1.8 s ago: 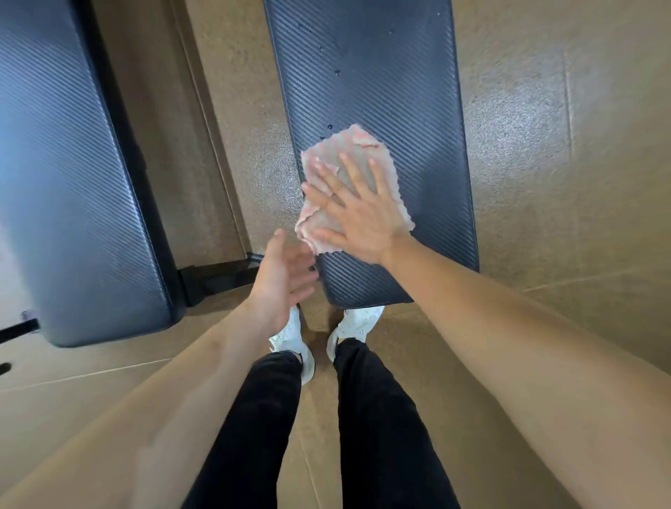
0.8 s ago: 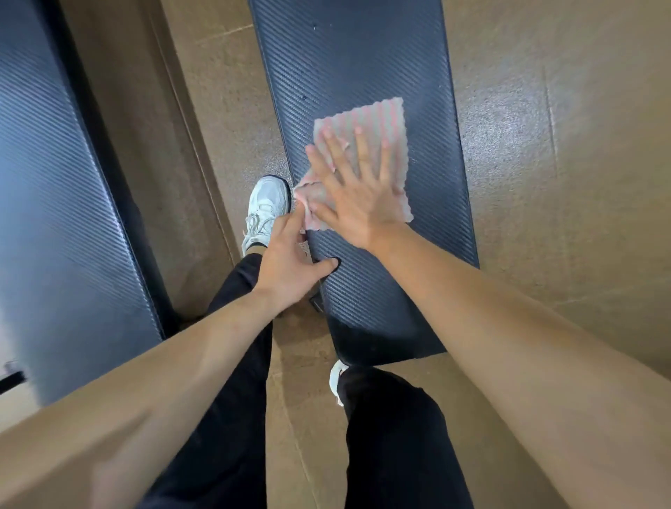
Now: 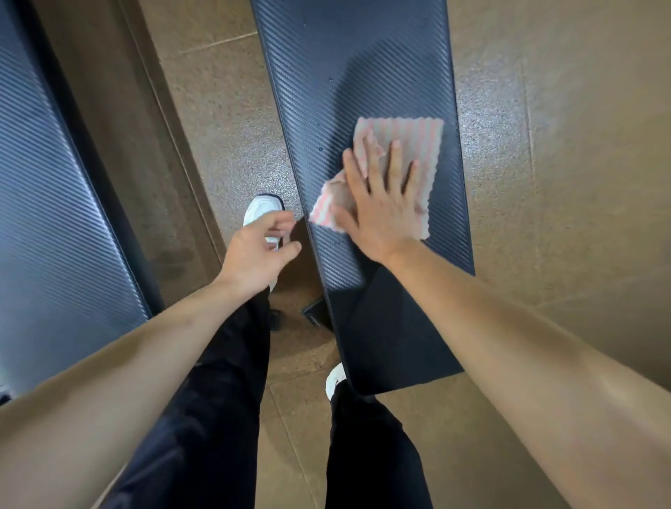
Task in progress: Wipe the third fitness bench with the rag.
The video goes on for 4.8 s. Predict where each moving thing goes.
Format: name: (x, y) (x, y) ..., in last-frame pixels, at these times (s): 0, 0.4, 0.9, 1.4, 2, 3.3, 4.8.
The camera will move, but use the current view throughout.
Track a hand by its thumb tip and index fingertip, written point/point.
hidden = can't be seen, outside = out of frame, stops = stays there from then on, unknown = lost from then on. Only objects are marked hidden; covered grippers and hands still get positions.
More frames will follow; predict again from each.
pink striped rag: (386, 171) (387, 204) (350, 126) (399, 25) outside outside outside
left hand: (297, 247)/(294, 217) (301, 177)/(297, 125) (295, 182)/(287, 135) (278, 170)/(287, 123) (255, 35)/outside outside outside
right hand: (336, 201)/(355, 149) (360, 246)/(376, 190) (299, 159)/(318, 101) (372, 35)/outside (347, 8)/outside outside outside

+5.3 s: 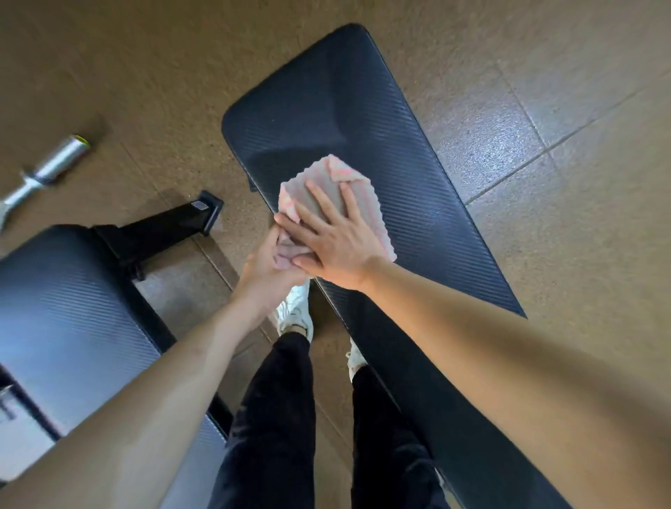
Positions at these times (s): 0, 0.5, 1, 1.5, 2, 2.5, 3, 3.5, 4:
pink striped rag: (330, 205) (349, 102) (290, 121) (276, 89) (259, 85) (282, 102) (252, 130) (242, 190) (260, 207)
left hand: (310, 275)/(303, 236) (285, 270)/(283, 227) (239, 161)/(220, 124) (210, 160)/(206, 123) (241, 86)/(242, 52) (261, 105)/(273, 66) (231, 146)/(222, 121) (221, 207)/(223, 210) (259, 214)/(268, 207)
right hand: (295, 258)/(281, 214) (321, 121)/(341, 75) (279, 177)/(253, 139) (238, 102)/(253, 89) (272, 104)/(269, 65) (322, 167)/(337, 99) (323, 167)/(336, 100) (343, 186)/(344, 132) (371, 272)/(376, 222)

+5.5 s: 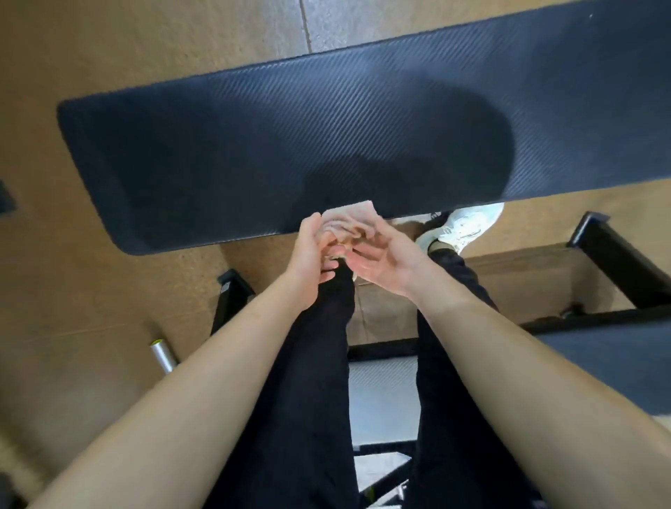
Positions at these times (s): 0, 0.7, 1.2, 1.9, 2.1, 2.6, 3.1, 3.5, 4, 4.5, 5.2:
pink striped rag: (348, 224) (383, 220) (461, 207) (514, 195) (526, 197) (626, 182) outside outside outside outside outside
left hand: (316, 213)/(345, 235) (340, 249)/(328, 206) (393, 239)/(380, 198) (522, 208)/(527, 148) (522, 208)/(546, 147) (570, 205)/(591, 149) outside outside outside outside outside
right hand: (369, 214)/(353, 230) (404, 217)/(392, 216) (482, 203)/(470, 201) (570, 204)/(537, 199) (605, 204)/(565, 195) outside/(644, 188) outside outside outside outside outside

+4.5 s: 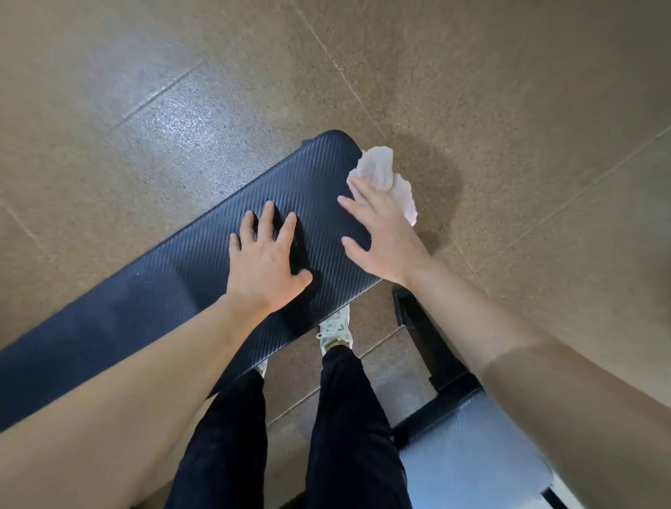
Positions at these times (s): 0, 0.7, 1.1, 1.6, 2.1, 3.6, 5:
pink striped rag: (382, 180) (347, 155) (324, 123) (291, 158) (278, 182) outside outside
left hand: (309, 269)/(288, 211) (314, 268)/(289, 215) (303, 267)/(286, 219) (260, 170)/(258, 152) (265, 200)/(270, 175) outside outside
right hand: (346, 238)/(345, 198) (351, 168)/(339, 142) (295, 187)/(275, 159) (303, 235)/(283, 219) (305, 253)/(306, 198) (35, 412)/(22, 355) outside

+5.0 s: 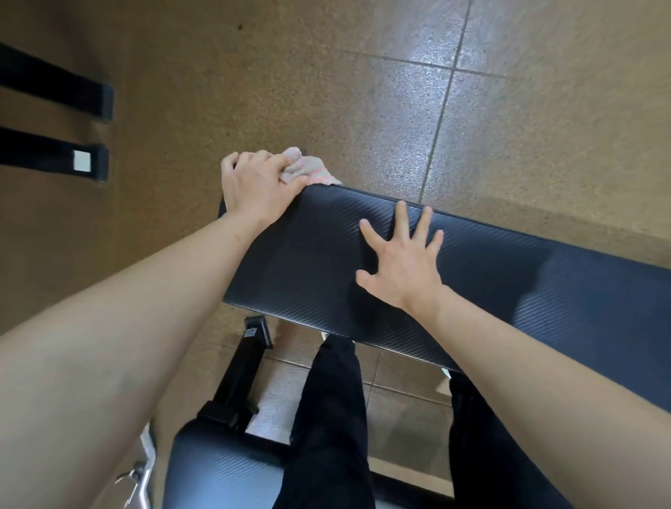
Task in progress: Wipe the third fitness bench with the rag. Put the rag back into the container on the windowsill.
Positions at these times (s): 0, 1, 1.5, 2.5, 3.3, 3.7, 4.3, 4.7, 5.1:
pink striped rag: (308, 169) (270, 310) hidden hidden hidden hidden hidden hidden outside
left hand: (303, 172)/(285, 177) (274, 335)/(266, 336) unknown
right hand: (358, 270)/(366, 218) (402, 314)/(401, 281) unknown

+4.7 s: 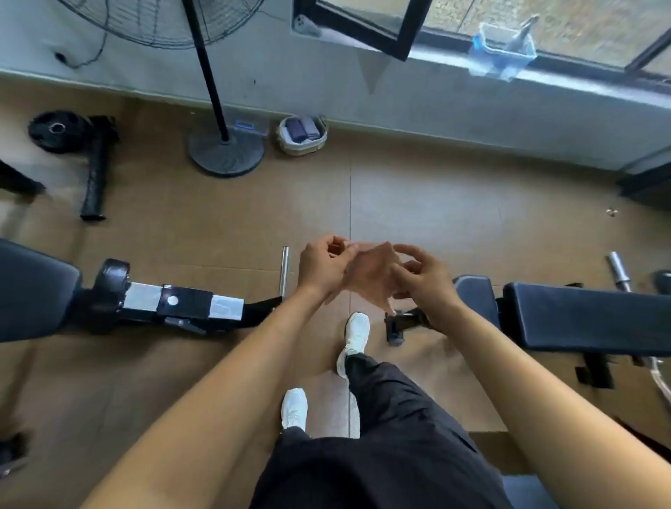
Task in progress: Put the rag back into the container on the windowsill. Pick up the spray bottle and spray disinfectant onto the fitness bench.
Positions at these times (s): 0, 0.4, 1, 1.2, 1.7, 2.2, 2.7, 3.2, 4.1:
pink striped rag: (369, 273) (437, 205) (507, 92) (516, 64) (497, 42) (477, 19) (474, 13) outside outside
white and teal spray bottle: (517, 42) (517, 42) (517, 42) (517, 42) (517, 42) (517, 42) (517, 42) (515, 39) (564, 4)
left hand: (356, 245)/(350, 250) (428, 173)/(434, 178) (498, 103)/(497, 103) (499, 83)/(495, 81) (489, 38)/(487, 39) (475, 11)/(472, 13) (476, 16)/(474, 21) (503, 3)/(506, 1) outside
right hand: (392, 265)/(392, 249) (439, 182)/(437, 178) (517, 85)/(518, 79) (537, 56)/(541, 45) (521, 65)/(524, 57) (520, 37)/(521, 33) (526, 18)/(537, 24) (531, 18)/(528, 21) outside

